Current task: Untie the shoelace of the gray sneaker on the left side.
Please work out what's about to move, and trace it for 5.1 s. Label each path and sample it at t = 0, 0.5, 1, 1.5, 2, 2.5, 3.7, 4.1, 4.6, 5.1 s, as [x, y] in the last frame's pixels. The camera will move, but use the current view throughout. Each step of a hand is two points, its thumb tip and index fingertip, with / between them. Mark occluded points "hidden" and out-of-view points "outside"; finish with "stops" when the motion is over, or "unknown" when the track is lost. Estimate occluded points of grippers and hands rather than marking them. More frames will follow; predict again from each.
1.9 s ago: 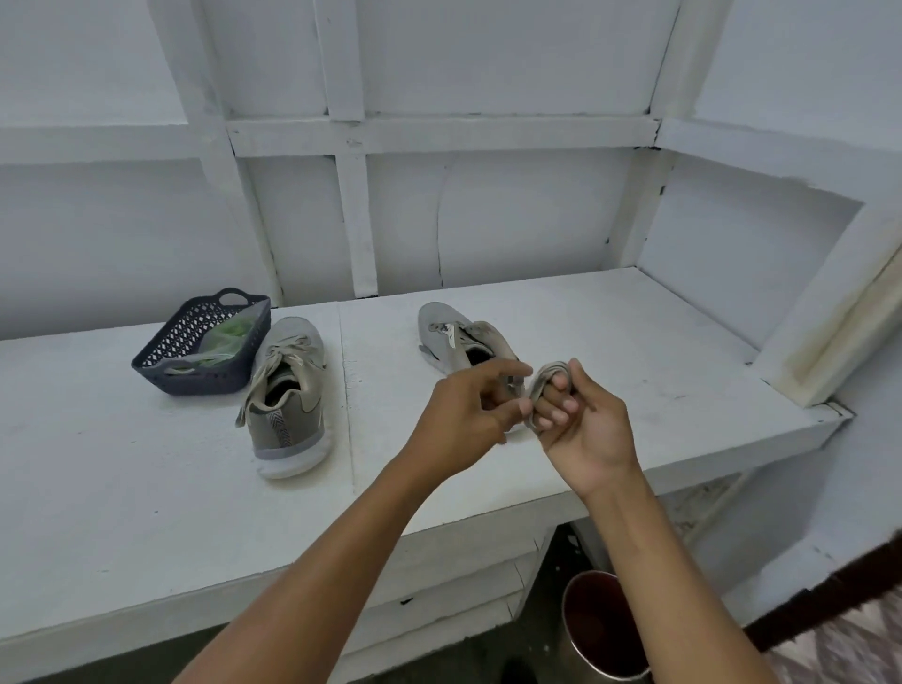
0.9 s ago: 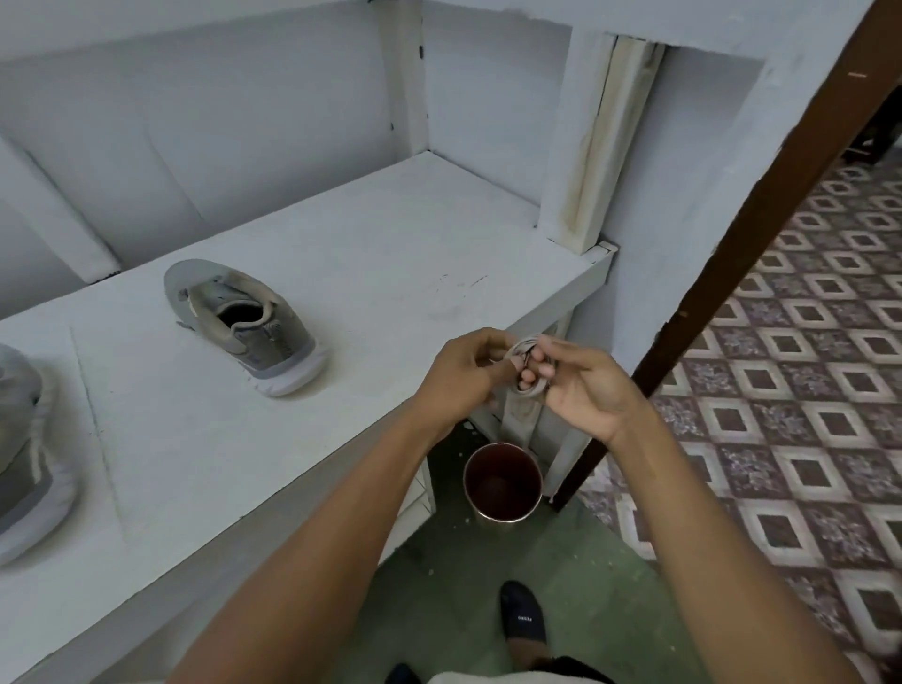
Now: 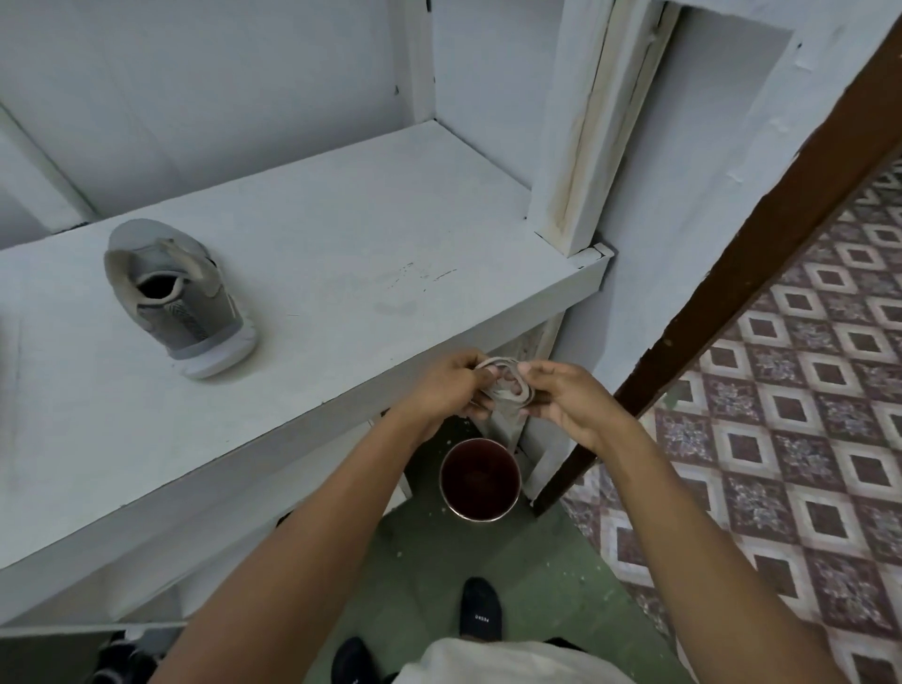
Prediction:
gray shoelace: [503, 381] [492, 466] hidden hidden hidden hidden hidden hidden hidden hidden
left hand: [492, 371]/[497, 379] [478, 374]/[471, 386] [283, 256]/[308, 257] outside outside outside outside outside outside outside
right hand: [518, 370]/[506, 375] [533, 372]/[524, 383] [381, 257]/[367, 272] outside outside outside outside outside outside outside

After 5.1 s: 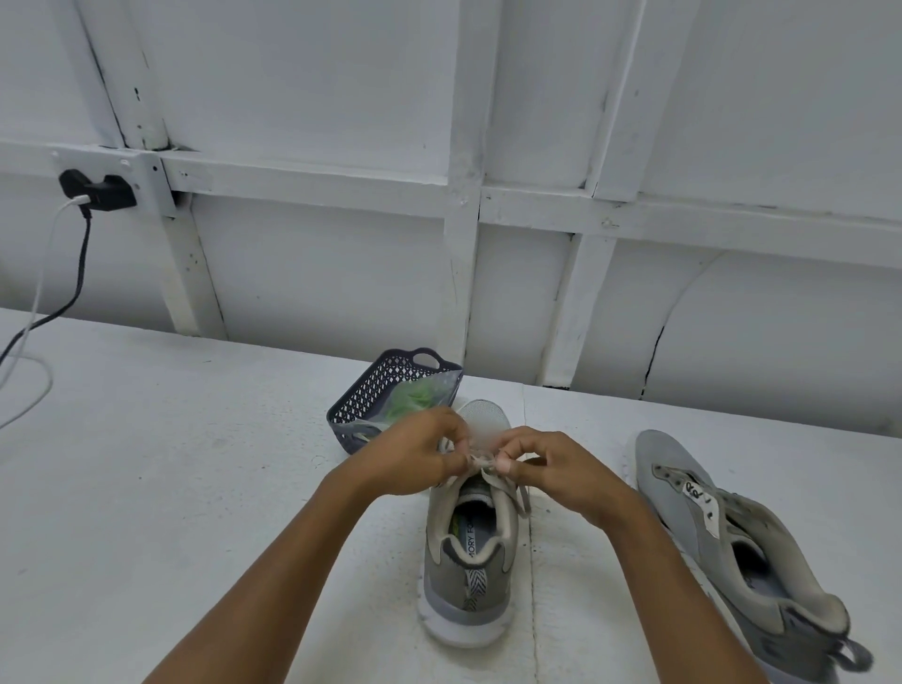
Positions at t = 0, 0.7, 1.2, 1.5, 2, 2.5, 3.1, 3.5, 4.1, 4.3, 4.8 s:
gray shoelace: [482, 464] [482, 455] [473, 458] [479, 457] [498, 467] [495, 469] [494, 468] [508, 462] [497, 472] [504, 464] [490, 472]
left hand: [470, 456]/[467, 459] [431, 392]/[445, 385] [404, 477]/[406, 475] [467, 494]/[457, 438] [472, 493]/[460, 462] [483, 500]/[453, 512] [482, 502]/[459, 514] [480, 501]/[462, 519] [482, 505]/[464, 519] [479, 502]/[460, 514] [488, 507]/[466, 519]
right hand: [494, 463]/[495, 474] [580, 400]/[601, 426] [503, 469]/[519, 471] [486, 483]/[507, 460] [533, 493]/[516, 460] [493, 483]/[510, 480] [492, 492]/[495, 481] [520, 422]/[524, 430] [505, 482]/[511, 491] [507, 438]/[513, 450] [488, 483]/[498, 480]

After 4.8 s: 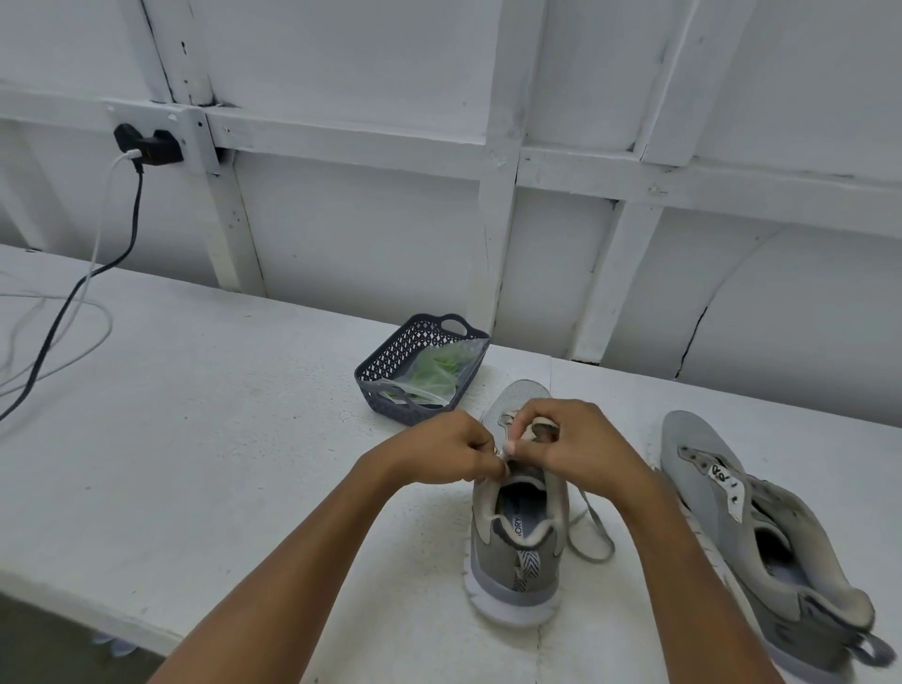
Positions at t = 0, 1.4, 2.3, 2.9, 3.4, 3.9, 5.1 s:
gray shoelace: [507, 437] [535, 441] [534, 435] [530, 433] [534, 426] [532, 439] [527, 432]
left hand: [503, 471]/[481, 480] [511, 466]/[503, 443] [525, 434]/[528, 421] [522, 385]/[520, 402] [526, 393]/[528, 395] [540, 453]/[539, 446] [498, 436]/[484, 449]
right hand: [505, 448]/[514, 445] [585, 445]/[565, 438] [554, 456]/[576, 483] [552, 453]/[573, 483] [554, 452]/[574, 482] [547, 449]/[572, 484] [558, 458]/[560, 443]

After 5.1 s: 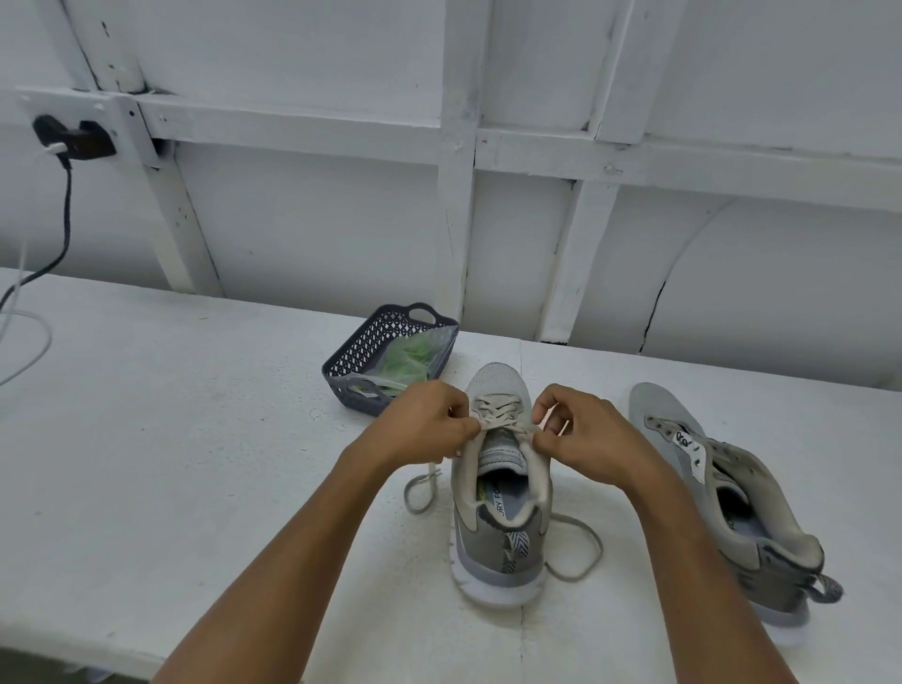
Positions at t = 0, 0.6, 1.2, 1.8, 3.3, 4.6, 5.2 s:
gray shoelace: [500, 415] [488, 415] [488, 414] [495, 419] [524, 423] [508, 410] [502, 412]
left hand: [472, 421]/[459, 435] [474, 424]/[468, 440] [468, 425]/[462, 442] [476, 423]/[468, 441] [498, 422]/[510, 415] [493, 347]/[490, 359] [498, 350]/[500, 365]
right hand: [531, 438]/[532, 423] [486, 420]/[495, 421] [483, 414]/[491, 419] [486, 422]/[487, 416] [564, 410]/[571, 408] [520, 432]/[540, 455] [522, 433]/[536, 457]

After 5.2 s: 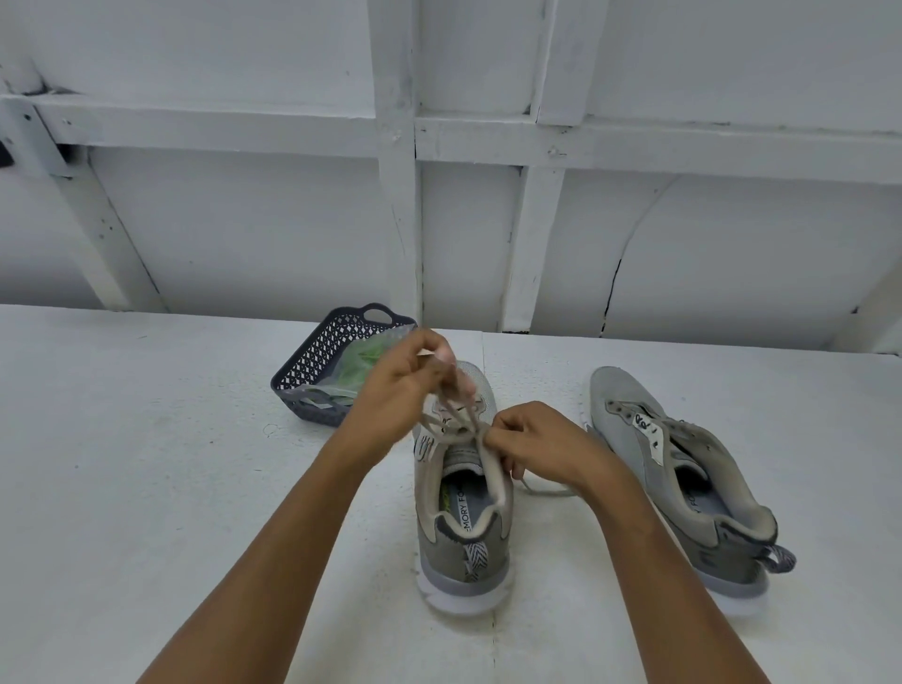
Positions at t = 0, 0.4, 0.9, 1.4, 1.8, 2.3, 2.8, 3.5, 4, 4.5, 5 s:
gray shoelace: [458, 415] [465, 421] [462, 415] [457, 416] [448, 425] [462, 416] [462, 415] [454, 407] [452, 414] [489, 420] [478, 414]
left hand: [449, 351]/[452, 367] [471, 428]/[463, 421] [461, 424]/[433, 430] [419, 421]/[410, 447] [426, 421]/[418, 442] [427, 422]/[421, 445] [426, 417]/[421, 442] [425, 418]/[416, 442] [428, 418]/[421, 442] [462, 424]/[467, 416] [475, 413]/[474, 414]
right hand: [482, 433]/[498, 457] [482, 434]/[493, 459] [463, 429]/[486, 429] [490, 429]/[474, 408] [440, 435]/[441, 423] [489, 391]/[484, 399] [468, 359]/[472, 371] [476, 356]/[480, 371] [462, 404]/[464, 410] [507, 430]/[506, 420] [484, 417]/[496, 434]

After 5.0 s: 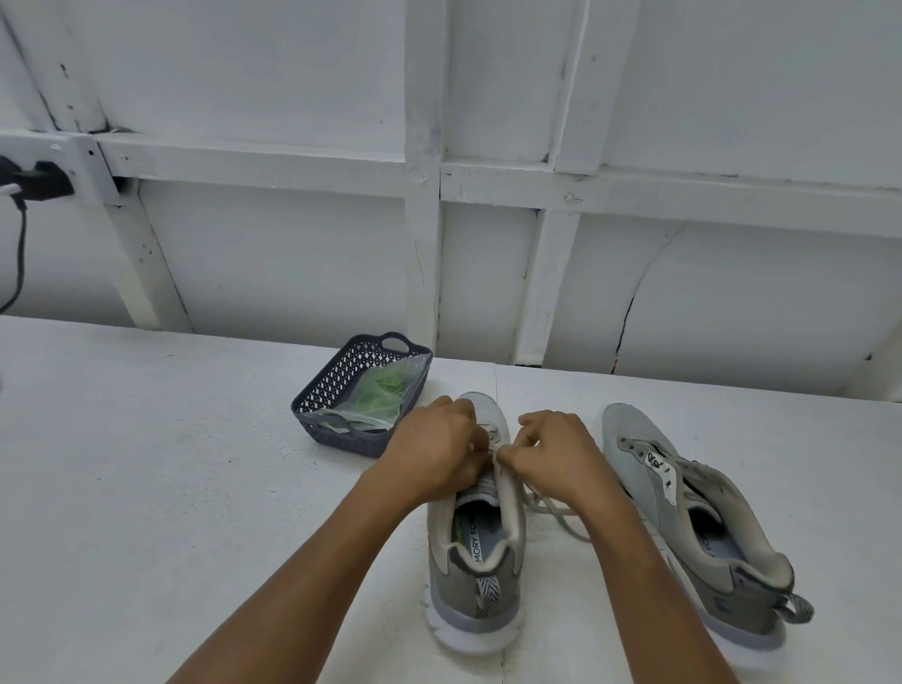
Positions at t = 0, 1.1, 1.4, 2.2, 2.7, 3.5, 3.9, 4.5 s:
gray shoelace: [492, 444] [486, 441] [484, 442] [478, 440] [462, 444] [464, 445] [481, 443] [492, 444]
left hand: [489, 443]/[487, 443] [492, 414]/[492, 411] [488, 416]/[493, 423] [473, 446]/[448, 456] [442, 442]/[429, 461] [450, 443]/[435, 464] stops
right hand: [498, 447]/[510, 464] [516, 461]/[537, 467] [511, 458]/[527, 472] [484, 448]/[497, 440] [483, 450]/[461, 443] [470, 448]/[466, 445] [499, 400]/[497, 404] [503, 380]/[504, 396]

